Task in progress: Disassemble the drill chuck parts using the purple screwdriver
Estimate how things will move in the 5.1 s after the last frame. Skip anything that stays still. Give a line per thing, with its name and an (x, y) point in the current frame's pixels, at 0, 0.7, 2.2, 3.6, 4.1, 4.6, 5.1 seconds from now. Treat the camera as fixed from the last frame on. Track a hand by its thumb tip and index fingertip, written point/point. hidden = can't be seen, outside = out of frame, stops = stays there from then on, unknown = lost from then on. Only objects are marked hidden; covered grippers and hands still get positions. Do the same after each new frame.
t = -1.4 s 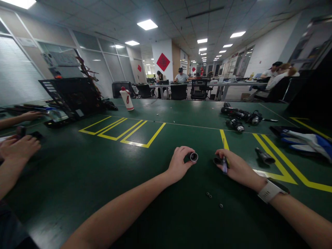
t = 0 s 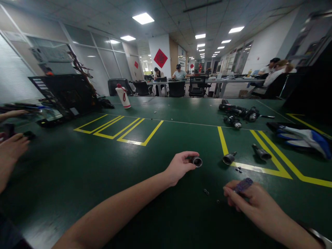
purple screwdriver: (240, 188) (249, 185) (239, 208) (236, 183) (231, 183) (241, 200) (236, 205)
metal drill chuck housing with shaft: (197, 161) (203, 166) (205, 174) (198, 165) (200, 165) (204, 170) (205, 176)
small metal gear: (218, 201) (208, 174) hidden hidden hidden hidden hidden
small metal gear: (207, 192) (207, 192) (207, 192) (207, 192) (211, 200) hidden hidden
left hand: (196, 168)/(199, 154) (204, 174)/(205, 159) (207, 176)/(208, 167) (201, 169)/(201, 158) (202, 171)/(202, 158) (206, 175)/(207, 162) (208, 177)/(210, 168)
right hand: (222, 191)/(225, 201) (231, 182)/(223, 179) (227, 201)/(214, 188) (218, 181)/(218, 193) (219, 182)/(218, 192) (225, 195)/(216, 183) (223, 200)/(212, 184)

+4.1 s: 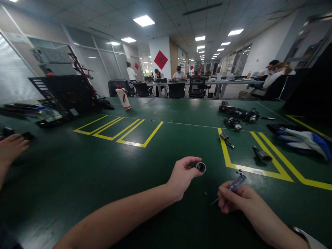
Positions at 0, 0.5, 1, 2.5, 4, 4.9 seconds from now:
purple screwdriver: (232, 187) (243, 205) (237, 210) (235, 189) (240, 212) (232, 220)
metal drill chuck housing with shaft: (200, 167) (204, 173) (206, 179) (200, 169) (207, 178) (206, 180)
left hand: (202, 174)/(202, 160) (207, 178)/(207, 165) (208, 180)/(210, 171) (200, 175)/(200, 161) (208, 178)/(211, 168) (207, 178)/(211, 170)
right hand: (219, 186)/(218, 196) (226, 199)/(216, 187) (224, 204)/(213, 187) (217, 186)/(216, 196) (226, 205)/(213, 189) (228, 224)/(212, 198)

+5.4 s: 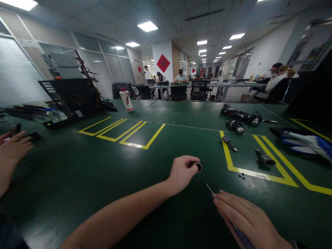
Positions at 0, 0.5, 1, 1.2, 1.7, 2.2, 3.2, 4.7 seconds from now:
purple screwdriver: (236, 230) (230, 230) (240, 212) (253, 176) (240, 140) (232, 167) (263, 161) (238, 182)
metal drill chuck housing with shaft: (198, 167) (161, 140) stops
metal drill chuck housing with shaft: (228, 142) (228, 142) (228, 142) (228, 142) (228, 141) (212, 152) (200, 176) (200, 171)
left hand: (197, 165)/(200, 160) (161, 142)/(162, 134) (163, 143)/(164, 136) (163, 144)/(165, 135) (163, 144)/(164, 134) (176, 144)/(176, 137) (198, 180)/(208, 174) (201, 180)/(205, 162)
right hand: (228, 238)/(212, 205) (224, 241)/(209, 208) (237, 204)/(218, 188) (242, 170)/(236, 165) (229, 145)/(230, 142) (219, 164)/(225, 166) (246, 154)/(244, 169) (223, 176)/(219, 180)

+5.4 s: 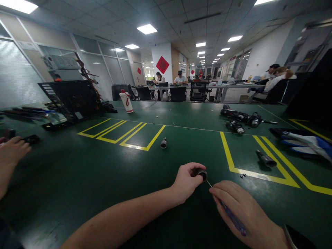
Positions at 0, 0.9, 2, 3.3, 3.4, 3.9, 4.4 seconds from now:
purple screwdriver: (228, 212) (227, 212) (228, 214) (268, 163) (263, 164) (263, 165) (254, 167)
left hand: (205, 178)/(206, 168) (206, 178)/(208, 169) (205, 177)/(208, 170) (200, 177)/(202, 162) (200, 176)/(201, 160) (201, 175)/(201, 163) (203, 175)/(203, 163)
right hand: (222, 199)/(207, 194) (222, 201)/(206, 194) (221, 203)/(207, 196) (251, 160)/(253, 166) (252, 161)/(254, 166) (251, 161)/(252, 167) (241, 164)/(239, 171)

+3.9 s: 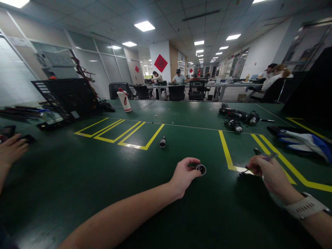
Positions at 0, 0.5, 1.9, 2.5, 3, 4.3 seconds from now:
purple screwdriver: (260, 163) (253, 165) (233, 194) (232, 193) (231, 197) (267, 159)
left hand: (200, 174)/(200, 162) (202, 173)/(202, 162) (205, 177)/(208, 164) (205, 176)/(207, 164) (205, 176)/(206, 166) (196, 164)/(199, 160)
right hand: (249, 159)/(250, 164) (240, 162)/(237, 169) (221, 188)/(213, 187) (221, 188)/(214, 186) (221, 193)/(211, 185) (254, 153)/(256, 160)

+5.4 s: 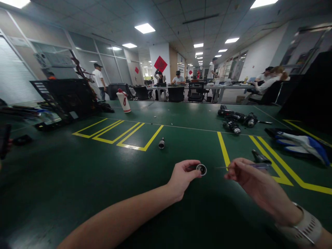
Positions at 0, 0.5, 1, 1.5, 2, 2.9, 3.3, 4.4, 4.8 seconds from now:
purple screwdriver: (248, 166) (233, 196) (229, 205) (228, 205) (230, 213) (271, 157) (269, 161) (227, 183) (228, 180)
metal drill chuck housing with shaft: (201, 169) (203, 173) (200, 175) (202, 176) (159, 136) (155, 144) stops
metal drill chuck housing with shaft: (261, 158) (261, 158) (261, 158) (261, 158) (261, 158) (262, 158) (262, 158) (210, 178) (212, 179)
left hand: (201, 173)/(201, 162) (204, 175)/(204, 165) (202, 173)/(204, 167) (203, 175)/(205, 168) (161, 138)/(162, 134) (152, 145)/(155, 136) (149, 140)/(151, 134) (207, 192)/(218, 186) (208, 191)/(216, 186)
right hand: (237, 163)/(233, 169) (221, 191)/(211, 183) (220, 198)/(209, 190) (220, 198)/(207, 188) (221, 205)/(209, 194) (255, 150)/(254, 149) (256, 158)/(263, 157) (215, 188)/(212, 179) (216, 180)/(213, 173)

